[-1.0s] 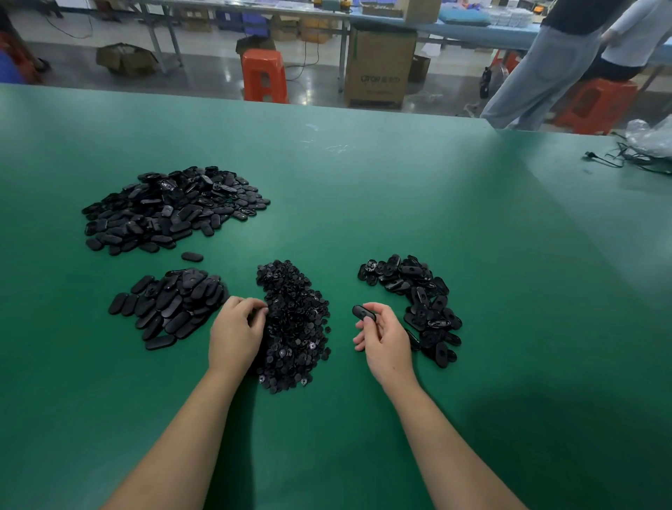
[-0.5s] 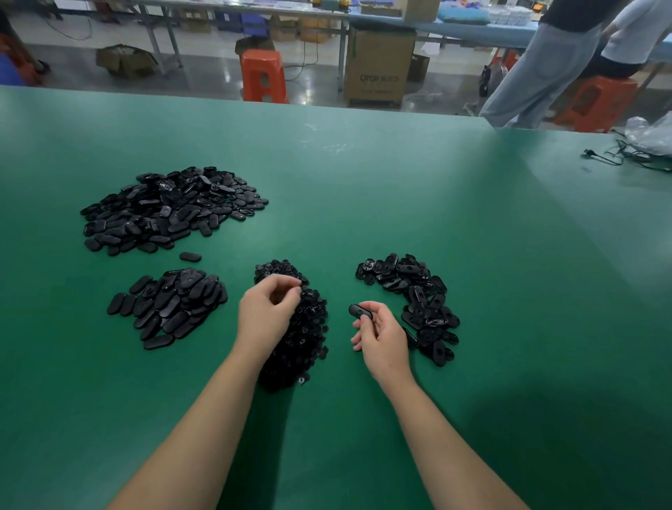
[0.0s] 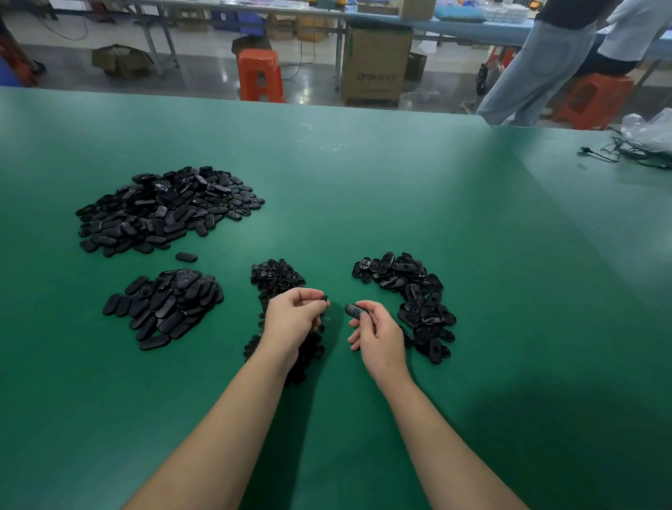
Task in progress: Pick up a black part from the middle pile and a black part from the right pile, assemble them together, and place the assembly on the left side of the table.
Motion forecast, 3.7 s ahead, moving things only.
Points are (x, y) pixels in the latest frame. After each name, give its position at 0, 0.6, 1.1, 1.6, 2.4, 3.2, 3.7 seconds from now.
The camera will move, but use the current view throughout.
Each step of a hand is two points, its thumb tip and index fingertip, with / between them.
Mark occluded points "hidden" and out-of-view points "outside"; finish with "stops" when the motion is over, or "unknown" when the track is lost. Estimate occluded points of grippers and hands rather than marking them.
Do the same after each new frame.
black oval plastic shell: (356, 311) (356, 311) (358, 311) (361, 311) (362, 311) (311, 293) (161, 289)
small black round insert: (324, 299) (345, 309) hidden hidden hidden hidden hidden
left hand: (323, 307)/(322, 301) (342, 310)/(344, 310) (346, 312)/(351, 313) (359, 315)/(355, 310) (355, 313)/(355, 316) (307, 301)/(303, 288) (176, 287)/(159, 282)

